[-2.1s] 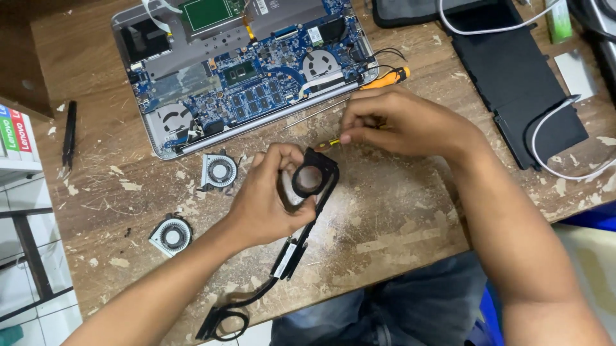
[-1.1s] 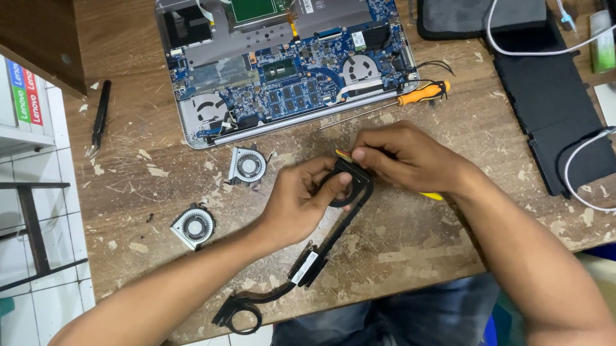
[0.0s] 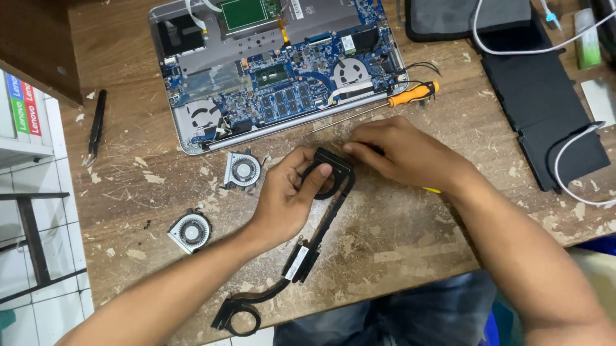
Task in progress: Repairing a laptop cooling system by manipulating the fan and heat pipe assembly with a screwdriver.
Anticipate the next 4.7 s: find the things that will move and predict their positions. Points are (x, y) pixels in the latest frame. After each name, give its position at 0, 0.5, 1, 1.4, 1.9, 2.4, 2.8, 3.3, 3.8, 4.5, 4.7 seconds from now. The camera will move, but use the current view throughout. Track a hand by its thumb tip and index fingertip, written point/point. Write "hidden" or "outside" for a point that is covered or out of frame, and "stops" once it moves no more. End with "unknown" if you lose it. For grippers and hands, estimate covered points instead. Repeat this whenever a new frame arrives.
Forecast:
small yellow-handled brush: (345, 152) (344, 159) (347, 153) (346, 150) (340, 153) (344, 148) (342, 156) (339, 145) (332, 157) (331, 141) (340, 141)
left hand: (327, 167)/(335, 162) (323, 163)/(331, 163) (324, 163)/(332, 165) (329, 167)/(336, 166) (335, 174)/(342, 170) (336, 174)/(343, 172) (336, 174)/(343, 170) (333, 172)/(341, 169) (337, 174)/(336, 176) (340, 176)/(339, 178) (341, 174)/(343, 175)
right hand: (348, 147)/(351, 157) (354, 158)/(362, 173) (352, 153)/(357, 162) (352, 148)/(357, 161) (345, 154)/(346, 161) (347, 148)/(354, 163) (348, 154)/(355, 171) (341, 148)/(345, 158) (336, 159)/(342, 170) (334, 144)/(340, 158) (345, 144)/(353, 160)

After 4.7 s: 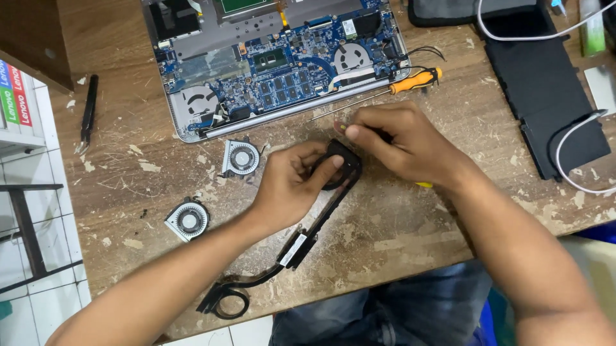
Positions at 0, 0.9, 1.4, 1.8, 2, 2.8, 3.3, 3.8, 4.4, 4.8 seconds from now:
black heat pipe assembly: (295, 249) (293, 248) (292, 243) (290, 240) (289, 238) (296, 237) (299, 234) stops
small yellow-handled brush: (344, 128) (341, 136) (348, 130) (351, 134) (344, 138) (348, 113) (356, 116) (364, 128) (346, 130) (335, 136)
left hand: (344, 162)/(346, 162) (334, 155)/(340, 150) (327, 147)/(333, 143) (322, 140)/(330, 139) (319, 138)/(326, 139) (335, 156)/(336, 137) (342, 168)/(338, 129) (340, 167)/(343, 117) (344, 178)/(353, 125) (345, 178)/(353, 132)
right hand: (348, 130)/(357, 147) (349, 134)/(361, 157) (361, 129)/(347, 139) (363, 132)/(350, 141) (352, 142)/(356, 156) (352, 120)/(363, 137) (362, 118)/(369, 140) (366, 125)/(365, 137) (358, 128)/(349, 134) (351, 133)/(351, 140)

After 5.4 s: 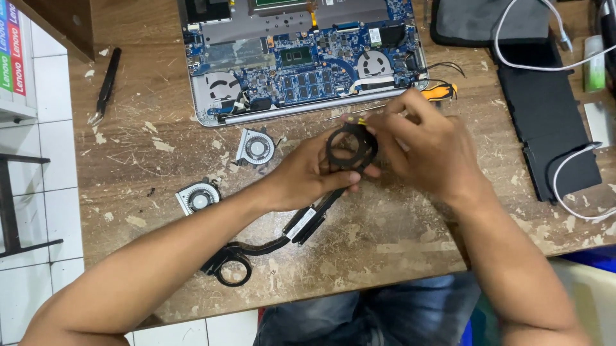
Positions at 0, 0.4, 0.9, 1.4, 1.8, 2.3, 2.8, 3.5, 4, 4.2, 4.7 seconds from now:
small yellow-handled brush: (361, 122) (359, 121) (340, 142) (345, 160) (348, 165) (367, 155) (380, 139) (369, 141) (381, 146) (374, 143) (369, 131)
left hand: (357, 179)/(368, 141) (358, 174)/(366, 140) (355, 180)/(361, 148) (357, 182)/(366, 144) (341, 167)/(369, 140) (330, 136)/(370, 145) (349, 171)/(374, 154) (358, 174)/(376, 164) (356, 177)/(376, 164) (360, 180)/(381, 166) (360, 181)/(375, 173)
right hand: (381, 125)/(375, 131) (377, 122)/(372, 124) (355, 147)/(354, 154) (360, 159)/(366, 167) (369, 159)/(370, 169) (382, 157)/(383, 162) (394, 140)/(397, 144) (382, 142)/(382, 145) (391, 148)/(387, 146) (383, 145)/(383, 145) (381, 131)/(373, 133)

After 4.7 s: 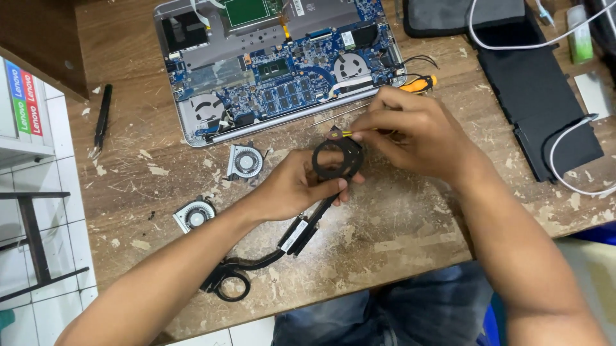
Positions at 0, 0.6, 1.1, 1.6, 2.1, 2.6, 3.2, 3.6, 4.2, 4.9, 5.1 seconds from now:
small yellow-handled brush: (346, 134) (335, 143) (325, 145) (346, 130) (328, 144) (331, 164) (345, 163) (339, 166) (361, 141) (363, 141) (358, 143)
left hand: (345, 183)/(359, 173) (346, 183)/(362, 171) (347, 184)/(357, 173) (345, 179)/(357, 167) (343, 179)/(356, 166) (340, 183)/(355, 159) (337, 182)/(354, 155) (342, 185)/(349, 171) (342, 183)/(357, 153) (342, 179)/(356, 157) (342, 174)/(356, 158)
right hand: (359, 131)/(351, 134) (348, 143)/(344, 145) (341, 145)/(335, 149) (361, 128)/(361, 131) (340, 143)/(341, 149) (344, 161)/(348, 165) (355, 165)/(363, 164) (346, 167)/(348, 162) (371, 148)/(372, 142) (371, 147)/(372, 139) (366, 146)/(368, 140)

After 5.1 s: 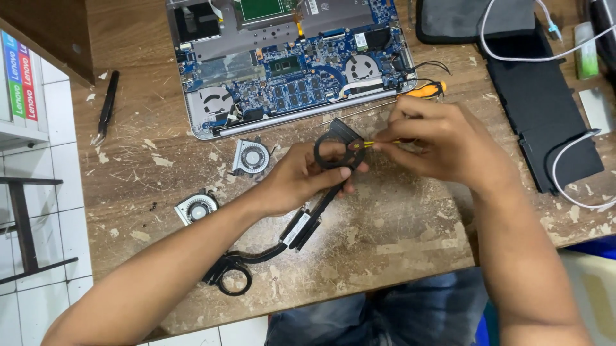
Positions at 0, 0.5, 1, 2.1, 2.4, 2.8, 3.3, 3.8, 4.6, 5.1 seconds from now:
small yellow-handled brush: (368, 144) (371, 153) (371, 152) (357, 135) (364, 130) (365, 142) (368, 143) (358, 128) stops
left hand: (350, 174)/(365, 159) (353, 182)/(368, 172) (351, 183)/(368, 178) (354, 188)/(369, 182) (355, 194)/(367, 184) (349, 189)/(368, 176) (351, 179)/(363, 170) (356, 187)/(368, 182) (354, 185)/(366, 179) (353, 186)/(365, 178)
right hand: (376, 148)/(379, 142) (384, 157)/(379, 150) (380, 159)/(386, 154) (362, 139)/(371, 133) (371, 135)/(374, 130) (375, 145)/(366, 149) (382, 149)/(357, 136) (363, 135)/(366, 142) (364, 129)/(366, 141) (363, 130)/(363, 139)

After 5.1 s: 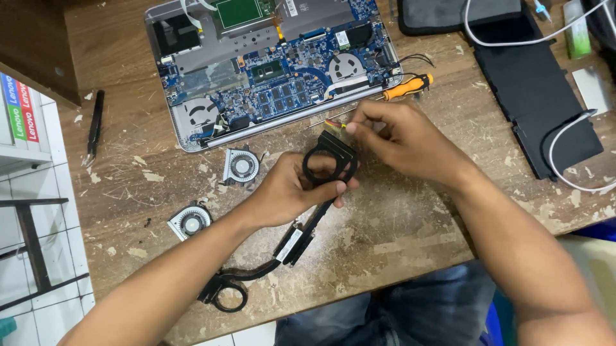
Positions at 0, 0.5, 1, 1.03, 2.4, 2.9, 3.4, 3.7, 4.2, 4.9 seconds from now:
black heat pipe assembly: (292, 245) (290, 243) (289, 242) (289, 242) (289, 241) (290, 243) (289, 242) (292, 237) (295, 234) (296, 221)
small yellow-handled brush: (343, 127) (347, 132) (347, 133) (346, 134) (349, 137) (346, 134) (348, 126) (349, 153) (349, 143) (335, 157)
left hand: (344, 189)/(355, 179) (342, 185)/(352, 177) (340, 179)/(344, 174) (341, 179)/(345, 174) (339, 177)/(343, 171) (341, 178)/(343, 173) (342, 176)/(346, 171) (337, 175)/(343, 164) (319, 166)/(342, 154) (278, 127)/(333, 128)
right hand: (350, 131)/(351, 140) (356, 133)/(357, 146) (357, 137)/(361, 148) (358, 137)/(361, 147) (363, 138)/(363, 151) (357, 138)/(360, 147) (356, 136)/(362, 143) (356, 155)/(369, 162) (355, 146)/(365, 151) (339, 162)/(351, 164)

